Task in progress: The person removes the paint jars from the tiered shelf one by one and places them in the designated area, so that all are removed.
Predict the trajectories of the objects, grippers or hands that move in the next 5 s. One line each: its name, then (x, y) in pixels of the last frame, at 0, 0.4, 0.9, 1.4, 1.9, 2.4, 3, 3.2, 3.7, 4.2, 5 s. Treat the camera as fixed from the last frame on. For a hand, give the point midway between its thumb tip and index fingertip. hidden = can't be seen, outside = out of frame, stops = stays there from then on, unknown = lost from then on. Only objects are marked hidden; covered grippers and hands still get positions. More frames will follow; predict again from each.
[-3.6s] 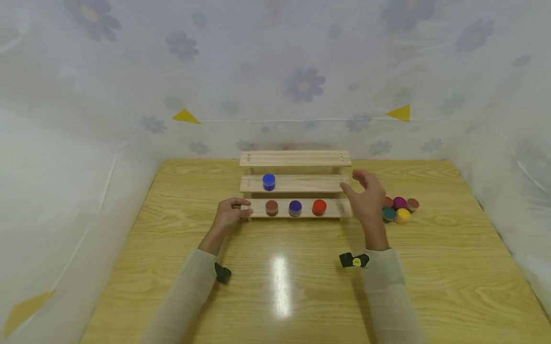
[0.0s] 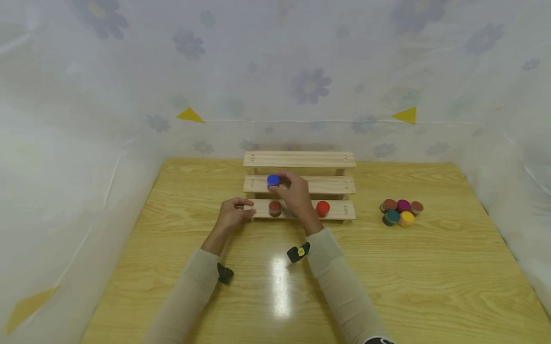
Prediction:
bright blue paint jar: (273, 182) (277, 182) (280, 181) (290, 180) (301, 181) (316, 182) (330, 184) (334, 185) (349, 184) (364, 187) (388, 194)
right hand: (275, 182) (278, 181) (282, 181) (291, 180) (303, 181) (318, 181) (332, 184) (336, 185) (353, 184) (367, 186) (392, 193)

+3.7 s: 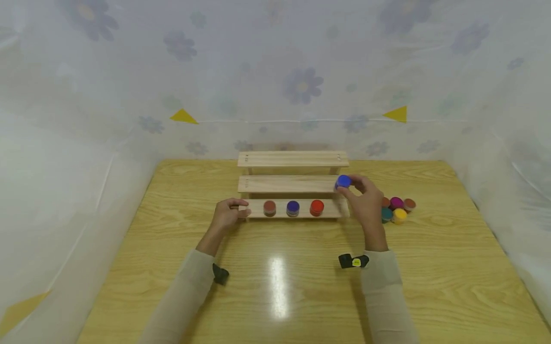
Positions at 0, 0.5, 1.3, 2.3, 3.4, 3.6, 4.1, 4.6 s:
bright blue paint jar: (343, 183) (357, 185) (381, 192) (404, 201) (418, 212) (419, 214) (416, 216) (413, 216)
right hand: (346, 182) (360, 185) (384, 190) (408, 200) (423, 211) (423, 213) (420, 216) (418, 216)

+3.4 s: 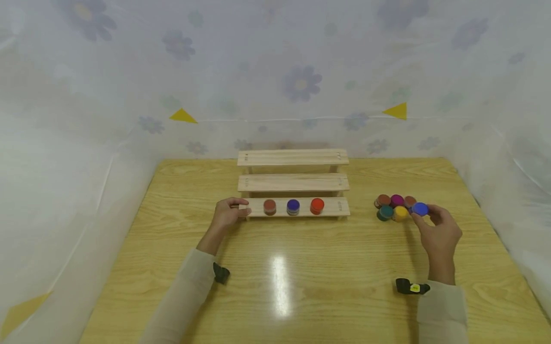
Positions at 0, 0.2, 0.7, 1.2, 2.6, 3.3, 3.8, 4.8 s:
right hand: (423, 209) (424, 210) (421, 214) (419, 214) (423, 200) (376, 189) (343, 193) (318, 205)

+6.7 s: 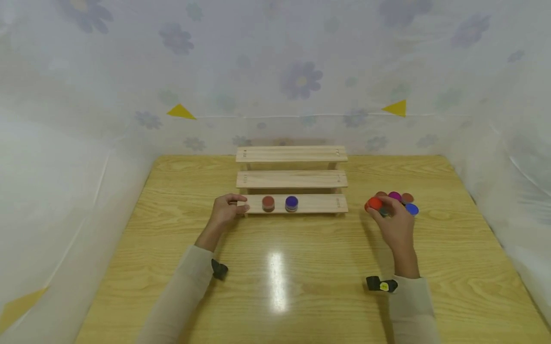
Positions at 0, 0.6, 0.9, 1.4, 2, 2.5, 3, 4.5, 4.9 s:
red paint jar: (374, 204) (386, 213) (388, 218) stops
right hand: (376, 204) (389, 212) (391, 216) (391, 219) (390, 219) (393, 217) (391, 210) (330, 196) (316, 197)

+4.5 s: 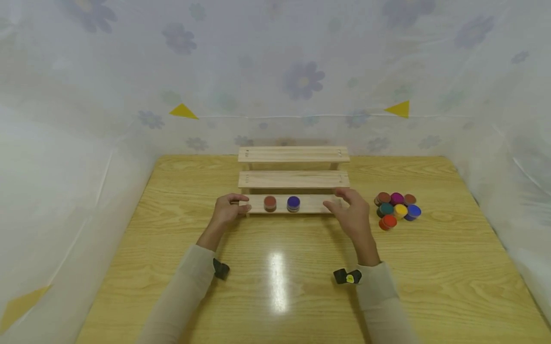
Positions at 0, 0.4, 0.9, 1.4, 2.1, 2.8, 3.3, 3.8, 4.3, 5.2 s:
dark indigo paint jar: (294, 204) (294, 204) (294, 204) (293, 203) (293, 203) (301, 202) (314, 203) (328, 203) (344, 203) (372, 206)
right hand: (331, 197) (318, 197) (304, 200) (297, 202) (297, 204) (304, 201) (318, 202) (332, 203) (349, 202) (378, 205)

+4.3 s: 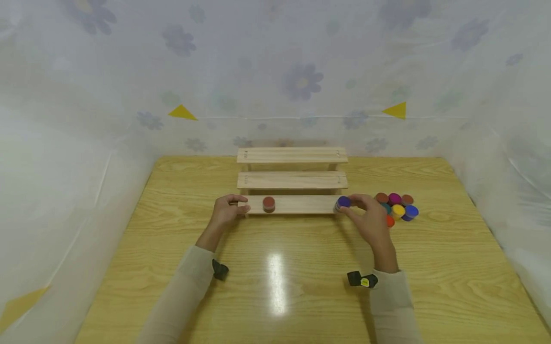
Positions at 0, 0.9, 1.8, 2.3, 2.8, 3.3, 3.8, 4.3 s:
dark indigo paint jar: (343, 204) (370, 206) (395, 212) (401, 215) (406, 218) (405, 222) stops
right hand: (347, 203) (375, 206) (399, 212) (406, 213) (411, 217) (411, 220) (408, 223) (407, 223)

